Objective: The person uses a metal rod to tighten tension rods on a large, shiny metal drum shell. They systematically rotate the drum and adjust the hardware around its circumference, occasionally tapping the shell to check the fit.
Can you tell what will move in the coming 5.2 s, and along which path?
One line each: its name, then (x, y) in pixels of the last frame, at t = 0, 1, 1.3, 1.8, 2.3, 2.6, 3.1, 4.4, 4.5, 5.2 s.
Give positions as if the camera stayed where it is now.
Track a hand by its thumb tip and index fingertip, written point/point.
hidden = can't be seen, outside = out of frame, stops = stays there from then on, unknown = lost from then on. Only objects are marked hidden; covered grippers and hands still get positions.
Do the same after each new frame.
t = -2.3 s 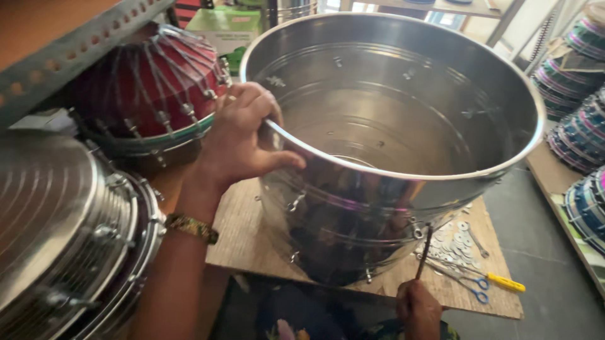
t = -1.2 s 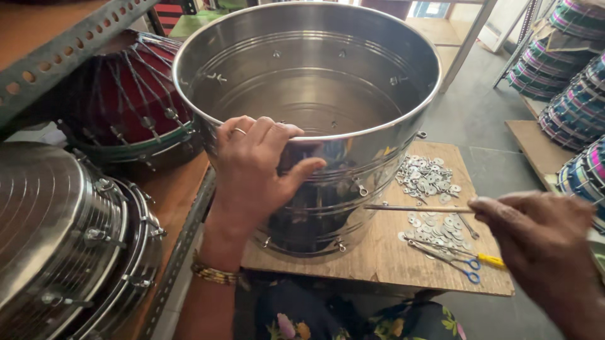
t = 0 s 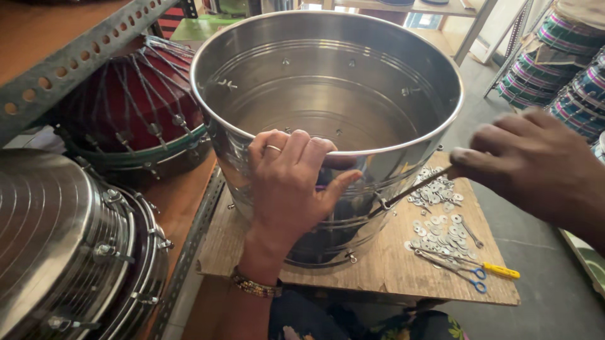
thin metal rod: (430, 179) (378, 221) (446, 184) (487, 174) (387, 227) (378, 229) (380, 230) outside outside (456, 229)
left hand: (358, 174)/(328, 149) (310, 256)/(310, 239) (378, 193)/(367, 144) (392, 225)/(380, 177) (375, 261)/(367, 241) (360, 255)/(358, 253) (303, 251)/(299, 239) (500, 69)/(474, 51) (541, 72)/(513, 49) (381, 175)/(336, 155)
right hand: (466, 177)/(456, 163) (336, 235)/(312, 244) (373, 204)/(387, 181) (445, 151)/(487, 128) (381, 262)/(385, 243) (381, 260)/(378, 249) (415, 206)/(404, 197) (415, 161)/(415, 143) (423, 151)/(419, 131) (452, 244)/(454, 234)

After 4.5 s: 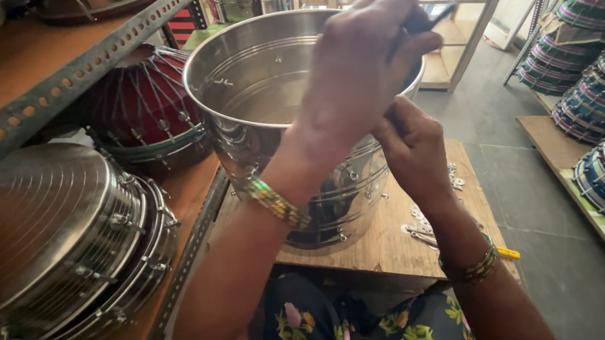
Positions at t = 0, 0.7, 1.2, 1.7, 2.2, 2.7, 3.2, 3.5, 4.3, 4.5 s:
large shiny steel drum shell: (301, 127) (302, 117) (294, 108) (257, 148) (237, 153) (293, 157) (313, 173) (313, 165) (330, 141) (322, 143)
thin metal rod: (392, 85) (443, 206) (432, 205) (434, 221) stops
left hand: (438, 36)/(415, 18) (340, 145)/(301, 132) (348, 183)/(293, 181) (260, 303)/(239, 302) (187, 337)/(181, 326) (201, 330)/(207, 312) (191, 294)/(192, 279) (179, 281)/(183, 269) (244, 270)/(241, 240) (252, 267)/(286, 231)
right hand: (371, 119)/(369, 103) (446, 222)/(449, 213) (435, 221)/(438, 214) (405, 177)/(401, 177) (409, 181)/(387, 187) (472, 194)/(453, 192) (499, 188)/(479, 191) (500, 185)/(483, 187) (520, 126)/(499, 126) (403, 151)/(417, 132)

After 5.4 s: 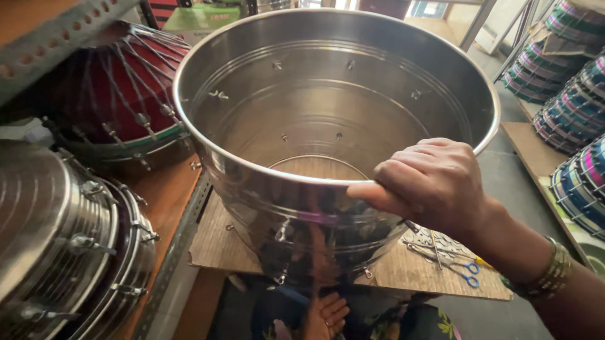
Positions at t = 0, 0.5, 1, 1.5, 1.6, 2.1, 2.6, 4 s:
large shiny steel drum shell: (329, 146) (320, 123) (364, 152) (364, 152) (364, 152) (364, 152) (350, 145) (333, 150)
thin metal rod: (435, 247) (435, 247) (435, 247) (436, 241) (440, 238) (482, 226) (562, 211) (414, 235)
left hand: (304, 295)/(338, 290) (303, 290)/(318, 287) (318, 296)/(327, 299) (367, 293)/(373, 293) (366, 285)/(373, 284) (325, 160)/(317, 155) (312, 159)/(305, 176) (399, 289)/(397, 272)
right hand: (351, 195)/(391, 184) (376, 187)/(378, 169) (440, 223)/(441, 220) (432, 247)/(434, 244) (437, 242)/(436, 239) (489, 225)/(478, 221) (559, 211)/(558, 207) (419, 238)/(409, 244)

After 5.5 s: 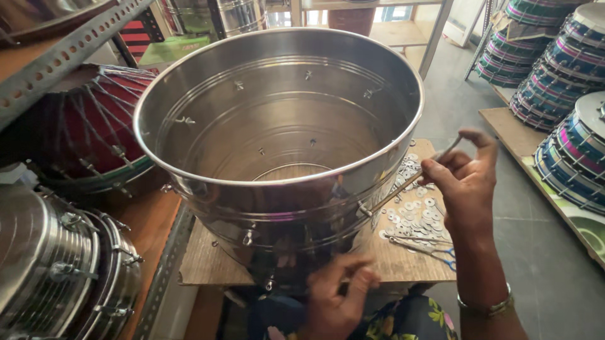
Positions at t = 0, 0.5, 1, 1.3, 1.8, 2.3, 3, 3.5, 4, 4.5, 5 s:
large shiny steel drum shell: (281, 156) (281, 156) (281, 156) (281, 156) (281, 156) (280, 156) (284, 152) (286, 142) (287, 157) (289, 164) (291, 161)
thin metal rod: (416, 176) (366, 226) (344, 246) (326, 250) (347, 234) (345, 233) (341, 214) (368, 180) (379, 182) (396, 177) (402, 242)
left hand: (367, 268)/(366, 256) (357, 271)/(354, 251) (317, 288)/(310, 276) (297, 293)/(276, 268) (257, 289)/(251, 268) (304, 198)/(283, 176) (298, 192)/(284, 182) (298, 194)/(283, 183) (298, 195)/(283, 176) (197, 195)/(166, 146) (211, 201)/(167, 157)
right hand: (426, 165)/(457, 135) (371, 250)/(365, 258) (339, 280)/(345, 273) (316, 287)/(300, 270) (306, 300)/(267, 283) (305, 296)/(273, 282) (313, 234)/(293, 216) (366, 154)/(372, 133) (386, 134)/(395, 109) (414, 108)/(420, 75) (400, 243)/(392, 231)

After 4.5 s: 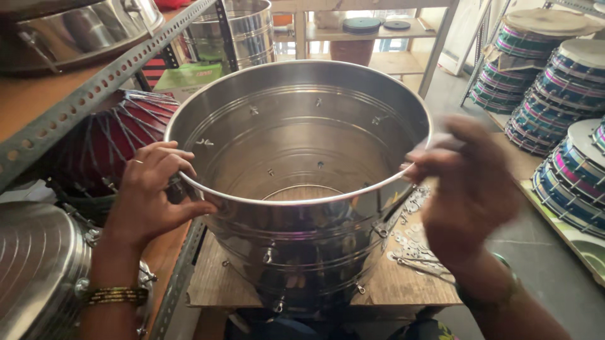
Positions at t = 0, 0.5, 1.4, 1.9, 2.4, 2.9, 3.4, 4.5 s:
thin metal rod: (406, 196) (408, 260) (432, 259) (438, 222) (401, 208) (386, 247) (355, 250) (405, 200)
left hand: (217, 212)/(191, 167) (230, 218)/(192, 176) (338, 216)/(286, 198) (339, 220)/(287, 203) (339, 222)/(288, 203) (296, 281)/(279, 271) (327, 306)/(323, 287) (381, 296)/(375, 270)
right hand: (421, 137)/(426, 110) (405, 261)/(397, 250) (445, 208)/(437, 204) (551, 203)/(531, 204) (428, 183)/(431, 178) (403, 251)/(398, 250) (339, 297)/(333, 284) (409, 192)/(441, 161)

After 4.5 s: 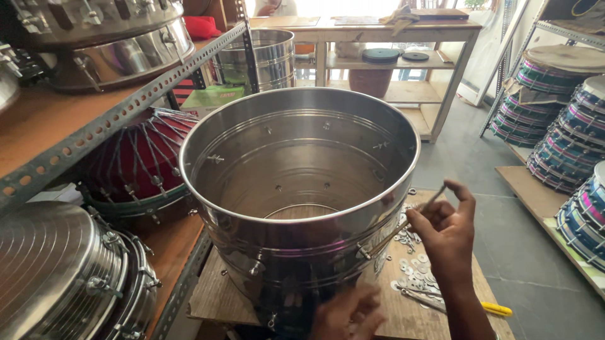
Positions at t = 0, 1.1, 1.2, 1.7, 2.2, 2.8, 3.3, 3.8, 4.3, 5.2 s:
large shiny steel drum shell: (299, 206) (299, 206) (299, 206) (299, 206) (299, 206) (299, 206) (299, 206) (294, 196) (298, 193) (295, 203)
thin metal rod: (406, 222) (347, 283) (348, 285) (340, 255) (403, 212) (399, 250) (380, 267) (371, 272) (356, 282) (357, 288)
left hand: (379, 316)/(374, 290) (322, 309)/(330, 281) (321, 301)/(329, 273) (280, 295)/(310, 239) (336, 302)/(334, 279) (376, 314)/(370, 289) (389, 274)/(399, 271) (381, 278)/(396, 285) (361, 300)/(373, 313) (361, 318)/(364, 312)
right hand: (411, 214)/(444, 185) outside (344, 332)/(349, 320) (350, 260)/(348, 241) (413, 191)/(445, 151) (428, 248)/(439, 235) (403, 288)/(405, 270) (368, 200)/(376, 177) (372, 194)/(387, 189) (398, 239)/(404, 218)

